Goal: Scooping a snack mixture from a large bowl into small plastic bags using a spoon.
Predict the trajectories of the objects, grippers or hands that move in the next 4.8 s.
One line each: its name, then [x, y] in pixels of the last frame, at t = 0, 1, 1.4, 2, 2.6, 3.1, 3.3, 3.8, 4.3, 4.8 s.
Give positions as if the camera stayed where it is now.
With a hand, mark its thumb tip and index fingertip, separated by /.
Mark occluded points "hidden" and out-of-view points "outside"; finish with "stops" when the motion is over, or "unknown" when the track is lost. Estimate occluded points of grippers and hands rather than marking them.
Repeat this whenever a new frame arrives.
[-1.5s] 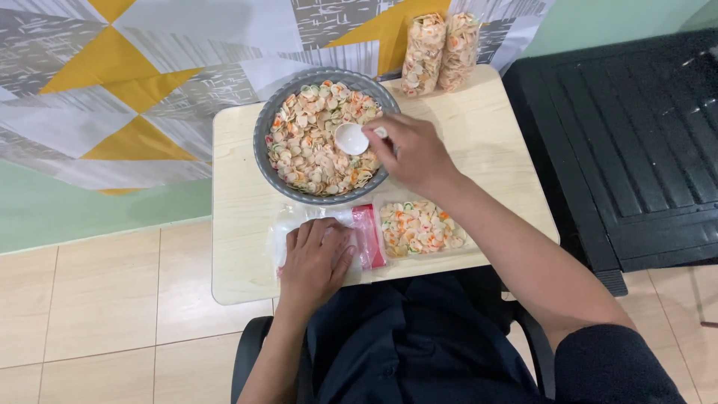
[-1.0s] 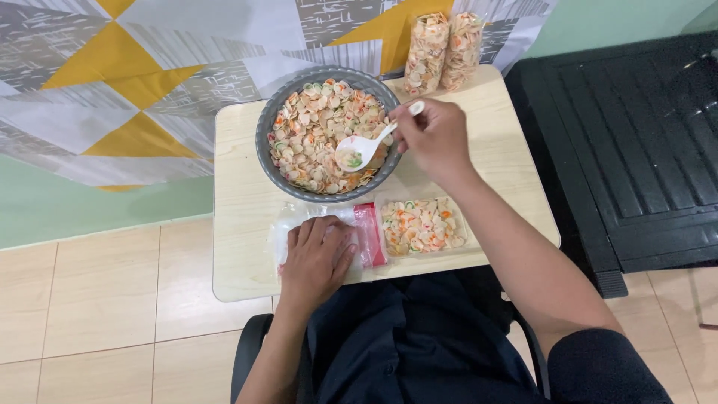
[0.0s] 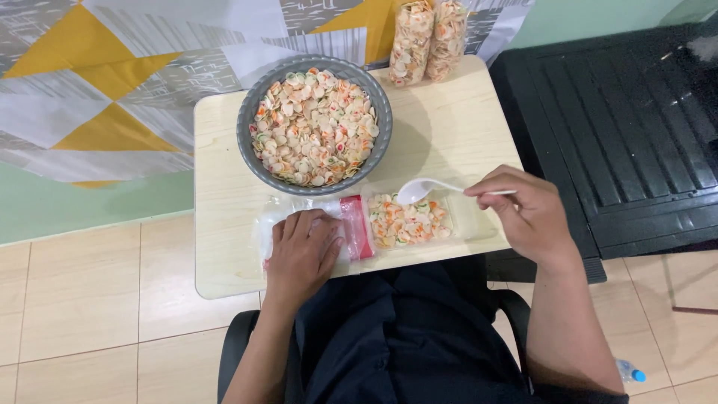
white plastic spoon: [438, 185] [344, 155] [347, 113] [354, 131] [356, 124] [385, 138] [434, 165] [435, 197] [397, 145] [331, 83]
right hand: [483, 184]/[467, 193] [370, 157]/[357, 150] [351, 115]/[345, 109] [380, 103]/[370, 116] [382, 106]/[374, 115] [438, 103]/[422, 111] [490, 134]/[475, 144] [467, 207]/[449, 212] [421, 173]/[409, 167] [346, 103]/[331, 95]

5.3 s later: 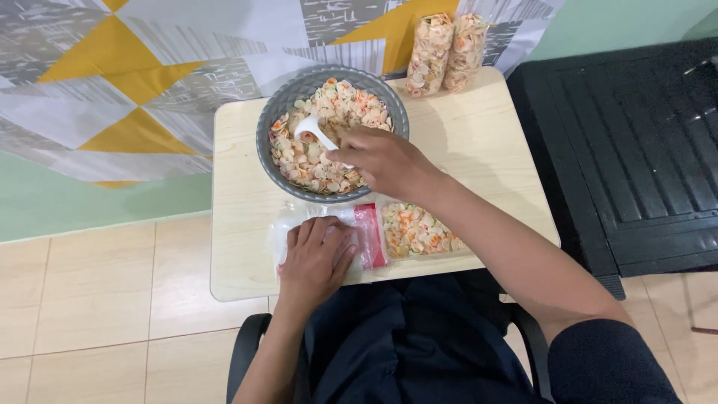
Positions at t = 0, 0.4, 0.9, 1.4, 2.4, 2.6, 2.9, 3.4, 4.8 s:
white plastic spoon: [317, 132] [365, 123] [366, 130] [399, 138] [430, 164] [382, 152] [366, 135] [345, 141] [385, 141]
right hand: [353, 153]/[330, 162] [382, 127]/[374, 127] [390, 119]/[379, 121] [450, 105]/[435, 110] [473, 180]/[461, 177] [411, 161]/[401, 156] [380, 132]/[375, 130] [362, 145]/[352, 147] [434, 105]/[420, 112]

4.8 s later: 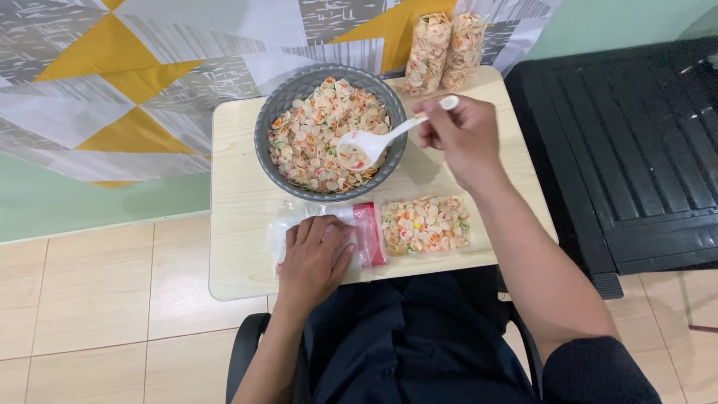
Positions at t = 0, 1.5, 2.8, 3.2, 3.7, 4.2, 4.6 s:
white plastic spoon: [383, 140] [429, 156] [364, 136] [414, 170] [443, 195] [394, 152] [367, 131]
right hand: [431, 104]/[417, 111] [474, 170]/[464, 165] [396, 108]/[387, 116] [468, 142]/[455, 149] [476, 210]/[462, 206] [428, 169]/[417, 162] [379, 136]/[372, 132]

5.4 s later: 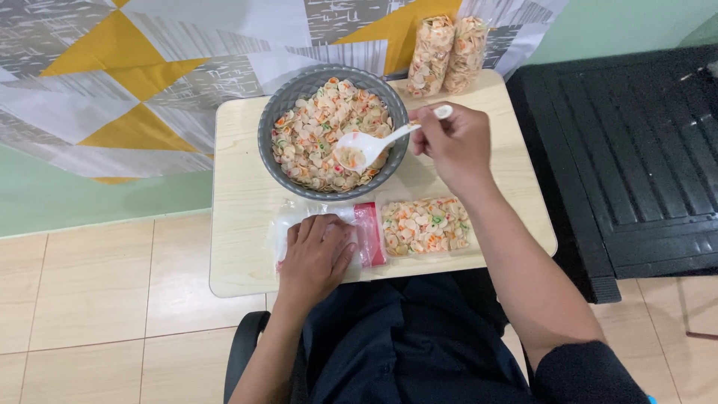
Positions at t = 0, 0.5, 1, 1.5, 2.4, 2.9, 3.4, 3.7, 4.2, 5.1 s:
white plastic spoon: [380, 144] [436, 189] [434, 204] [431, 188] [330, 131] [366, 131] [431, 177] [438, 203] [430, 174] [376, 135]
right hand: [424, 114]/[411, 119] [487, 166]/[466, 175] [464, 207]/[449, 208] [475, 195]/[458, 197] [341, 133]/[333, 132] [400, 101]/[391, 109] [484, 149]/[470, 159] [471, 213]/[455, 210] [469, 190]/[459, 185] [404, 106]/[395, 116]

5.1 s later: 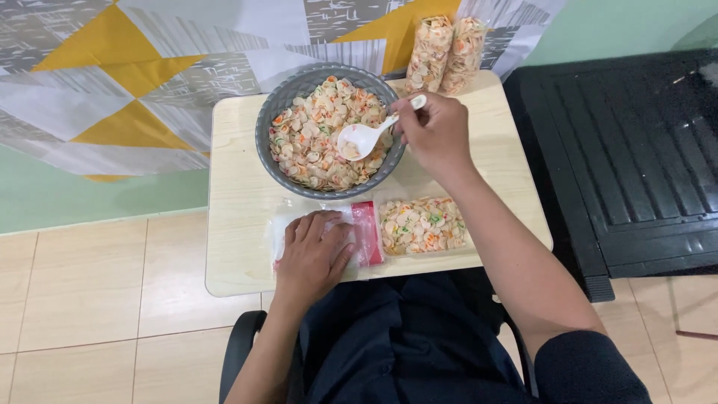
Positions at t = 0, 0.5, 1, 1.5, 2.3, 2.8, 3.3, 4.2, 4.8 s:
white plastic spoon: [375, 134] [431, 170] [439, 207] [453, 191] [349, 119] [374, 126] [386, 124] [435, 205] [461, 198]
right hand: [403, 104]/[393, 114] [489, 140]/[474, 148] [479, 208]/[466, 207] [512, 187]/[491, 193] [355, 132]/[346, 126] [399, 109]/[390, 116] [428, 96]/[413, 104] [469, 223]/[452, 218] [502, 214]/[487, 212]

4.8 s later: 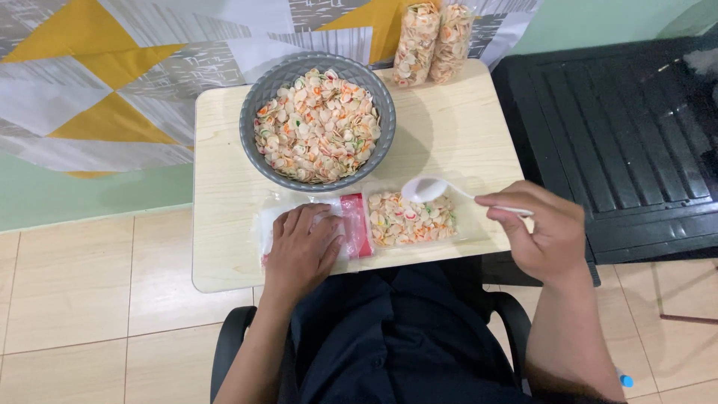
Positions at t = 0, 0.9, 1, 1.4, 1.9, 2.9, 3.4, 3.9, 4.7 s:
white plastic spoon: [450, 187] [344, 125] [346, 130] [367, 116] [434, 174] [397, 124] [365, 121] [374, 109] [415, 145]
right hand: [491, 203]/[476, 201] [352, 113]/[345, 118] [357, 113]/[351, 121] [404, 89]/[391, 95] [485, 157]/[469, 162] [421, 133]/[410, 128] [366, 130]/[365, 131] [399, 100]/[389, 103] [477, 118]/[458, 123]

